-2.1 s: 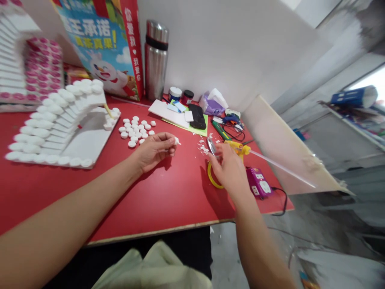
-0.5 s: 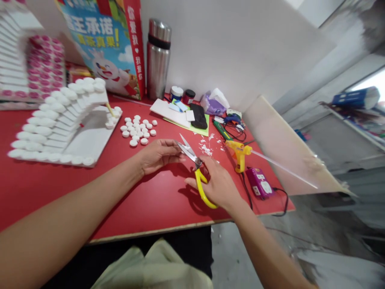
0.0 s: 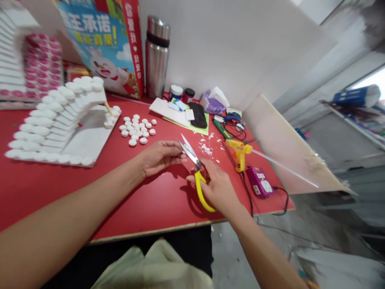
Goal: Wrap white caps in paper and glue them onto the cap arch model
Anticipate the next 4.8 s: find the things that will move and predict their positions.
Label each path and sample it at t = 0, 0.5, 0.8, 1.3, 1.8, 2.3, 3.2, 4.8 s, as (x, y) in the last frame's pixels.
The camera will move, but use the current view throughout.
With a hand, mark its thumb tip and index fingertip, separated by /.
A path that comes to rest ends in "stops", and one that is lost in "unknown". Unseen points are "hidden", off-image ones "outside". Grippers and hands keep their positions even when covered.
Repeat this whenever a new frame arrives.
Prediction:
scissors with yellow and red handles: (199, 166) (204, 168) (208, 168) (219, 165) (214, 164) (214, 164) (214, 164) (220, 162)
paper-wrapped white cap: (183, 149) (187, 152) (182, 145) (181, 144) (185, 149) (182, 151) (170, 141) (152, 142)
left hand: (183, 151)/(185, 149) (185, 152)/(187, 150) (181, 147)/(185, 140) (181, 146)/(179, 140) (188, 153)/(185, 148) (185, 153)/(185, 154) (171, 142)/(177, 137) (166, 135)/(166, 131)
right hand: (191, 174)/(197, 162) (197, 173)/(203, 166) (203, 173)/(211, 165) (216, 170)/(222, 164) (216, 165)/(215, 160) (182, 153)/(185, 157) (215, 169)/(218, 158) (225, 178)/(223, 160)

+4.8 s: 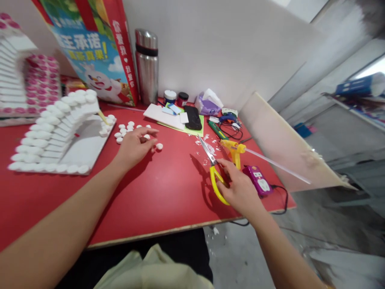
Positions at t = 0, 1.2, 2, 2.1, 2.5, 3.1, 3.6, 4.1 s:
scissors with yellow and red handles: (214, 163) (220, 170) (216, 170) (214, 171) (215, 171) (222, 169) (221, 170) hidden
left hand: (159, 140)/(160, 135) (200, 143)/(197, 151) (198, 151)/(197, 155) (199, 156)/(198, 157) (193, 157)/(194, 157) (180, 147)/(178, 146) (217, 168)/(216, 166) (194, 151)/(196, 142)
right hand: (219, 179)/(216, 161) (225, 182)/(223, 162) (222, 183)/(219, 164) (221, 183)/(217, 164) (221, 185)/(216, 165) (224, 186)/(223, 164) (215, 183)/(216, 167) unknown

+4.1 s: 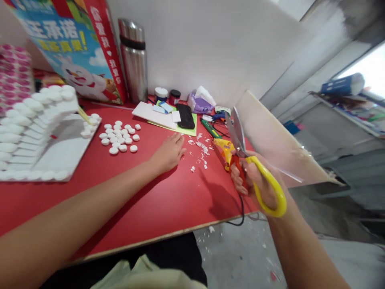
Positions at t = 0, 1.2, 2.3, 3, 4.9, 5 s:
scissors with yellow and red handles: hidden (244, 158) (250, 162) (251, 162) (242, 163) (244, 162)
white paper scraps: (200, 152) (206, 160) (224, 184) (223, 194) hidden hidden
left hand: (187, 150)/(188, 141) (211, 147)/(211, 147) (220, 174)/(226, 175) (221, 166)/(223, 163) (231, 191)/(234, 191) (207, 175)/(204, 162)

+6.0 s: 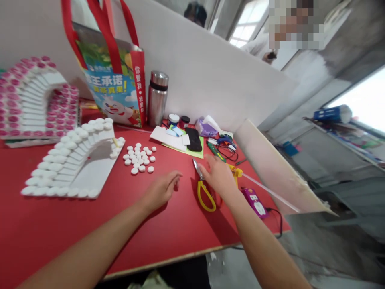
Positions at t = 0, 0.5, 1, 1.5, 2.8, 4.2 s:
left hand: (176, 179)/(182, 180) (170, 183)/(184, 177) (170, 180)/(182, 178) (166, 178)/(178, 177) (160, 170)/(170, 166) (143, 152)/(143, 145)
right hand: (200, 164)/(204, 158) (188, 146)/(200, 142) (195, 138)/(198, 145) (190, 148)/(196, 141) (172, 174)/(172, 180) (179, 175)/(176, 178)

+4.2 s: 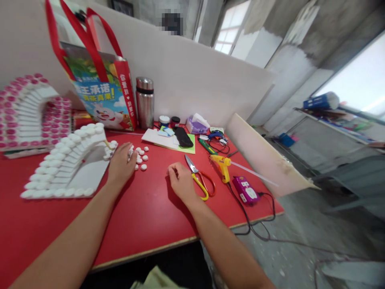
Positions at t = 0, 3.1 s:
pile of white caps: (136, 157) (154, 158)
left hand: (135, 151)/(135, 145) (148, 150)/(150, 152)
right hand: (170, 168)/(168, 172) (146, 176)/(142, 176)

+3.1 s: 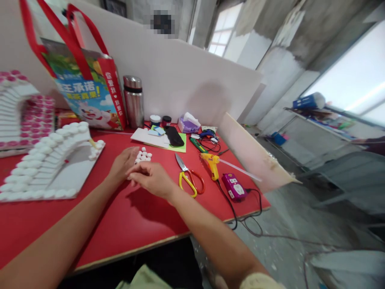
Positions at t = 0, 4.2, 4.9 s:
white cap arch model: (51, 163) hidden (131, 165)
pile of white caps: (143, 157) (161, 161) (165, 160)
right hand: (130, 174)/(126, 174) (165, 167)/(158, 163) (168, 167)/(167, 167)

